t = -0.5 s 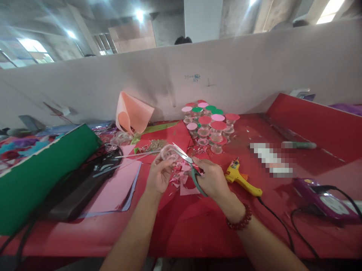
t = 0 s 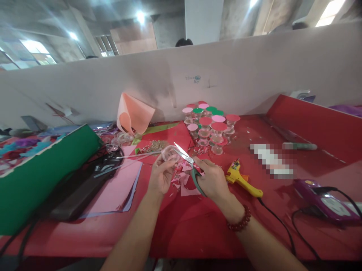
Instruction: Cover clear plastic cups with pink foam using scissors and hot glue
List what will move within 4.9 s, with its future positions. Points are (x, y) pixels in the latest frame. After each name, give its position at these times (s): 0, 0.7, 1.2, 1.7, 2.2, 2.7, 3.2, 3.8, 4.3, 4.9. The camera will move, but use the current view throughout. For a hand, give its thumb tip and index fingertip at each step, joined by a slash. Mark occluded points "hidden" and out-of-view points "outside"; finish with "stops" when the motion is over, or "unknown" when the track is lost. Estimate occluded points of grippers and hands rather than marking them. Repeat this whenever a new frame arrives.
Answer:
green-handled scissors: (192, 163) (191, 167) (195, 168) (191, 164) (192, 162) (193, 162) (193, 163) (191, 164) (192, 166) (191, 171)
left hand: (175, 162)/(170, 151) (173, 162)/(170, 153) (171, 161)/(169, 150) (172, 161)/(169, 157) (175, 163)/(172, 159) (176, 162)/(174, 158) (177, 159)/(172, 151) stops
right hand: (195, 170)/(191, 158) (186, 174)/(191, 176) (188, 172)/(189, 179) (191, 173)/(190, 159) (191, 171)/(191, 158) (197, 172)/(192, 162) (191, 170)/(192, 163) (195, 172)/(192, 159) (192, 172)/(192, 162) (187, 173)/(188, 182)

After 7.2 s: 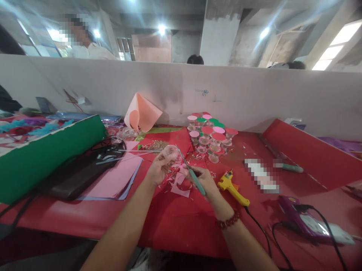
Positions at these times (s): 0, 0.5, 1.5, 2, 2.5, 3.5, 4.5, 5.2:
green-handled scissors: (190, 169) (190, 166) (192, 168) (190, 166) (190, 165) (190, 167) (193, 166) (195, 163)
right hand: (184, 174)/(185, 174) (191, 174)/(190, 163) (185, 172)/(186, 173) (192, 174)/(190, 163) (190, 173)/(190, 165) (188, 174)/(189, 165) (185, 172)/(188, 167) (190, 170)/(196, 161)

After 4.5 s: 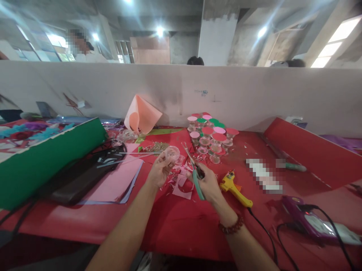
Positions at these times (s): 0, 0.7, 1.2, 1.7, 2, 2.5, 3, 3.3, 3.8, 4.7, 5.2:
left hand: (173, 158)/(169, 150) (177, 160)/(173, 155) (179, 162)/(176, 155) (180, 163)/(177, 154) (177, 160)/(174, 152) (177, 160)/(174, 153) (178, 160)/(173, 152) (175, 159)/(172, 151) (176, 159)/(173, 152) (179, 161)/(176, 153) (176, 159)/(173, 154)
right hand: (187, 174)/(190, 168) (192, 171)/(197, 162) (192, 174)/(194, 165) (191, 172)/(192, 167) (189, 174)/(192, 165) (190, 174)/(192, 165) (186, 175)/(188, 181) (186, 175)/(187, 178) (191, 174)/(193, 164) (188, 172)/(187, 175) (190, 175)/(191, 165)

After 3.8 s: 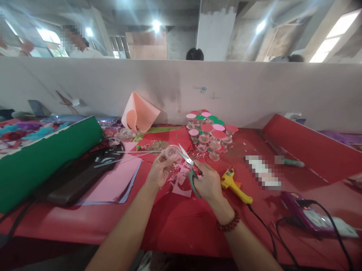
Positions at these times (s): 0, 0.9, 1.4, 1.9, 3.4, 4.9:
right hand: (191, 172)/(192, 162) (188, 171)/(187, 174) (190, 173)/(191, 163) (186, 174)/(188, 168) (185, 173)/(183, 172) (188, 173)/(190, 166)

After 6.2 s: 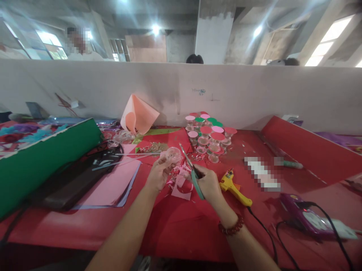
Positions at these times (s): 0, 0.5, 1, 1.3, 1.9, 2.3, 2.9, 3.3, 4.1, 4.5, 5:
left hand: (174, 158)/(169, 158) (178, 162)/(174, 153) (174, 159)/(174, 156) (173, 159)/(173, 156) (172, 159)/(172, 154) (177, 162)/(177, 157) (178, 163)/(177, 155) (176, 162)/(176, 157) (176, 161)/(176, 156) (175, 161)/(174, 157) (171, 158)/(171, 151)
right hand: (186, 175)/(188, 172) (191, 174)/(194, 163) (189, 175)/(190, 168) (182, 179)/(185, 182) (187, 173)/(183, 176) (190, 175)/(193, 163) (190, 175)/(194, 164) (192, 174)/(193, 162) (187, 178)/(187, 179) (185, 177)/(188, 184) (187, 175)/(191, 163)

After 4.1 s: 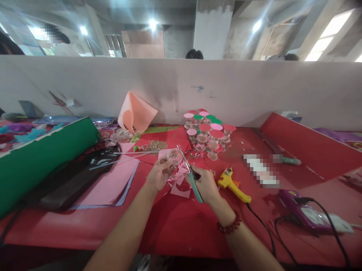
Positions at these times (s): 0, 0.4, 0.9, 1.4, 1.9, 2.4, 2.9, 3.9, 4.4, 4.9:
left hand: (174, 160)/(174, 154) (173, 159)/(173, 156) (170, 156)/(170, 150) (169, 156)/(167, 151) (169, 156)/(169, 149) (167, 155)/(168, 148) (165, 155)/(166, 148) (166, 153)/(166, 147) (169, 155)/(168, 149) (164, 151)/(166, 148)
right hand: (186, 176)/(186, 177) (184, 175)/(187, 182) (186, 173)/(190, 161) (194, 174)/(190, 162) (190, 175)/(189, 167) (183, 174)/(183, 182) (189, 170)/(185, 169) (191, 175)/(189, 166) (183, 174)/(184, 178) (188, 173)/(189, 166)

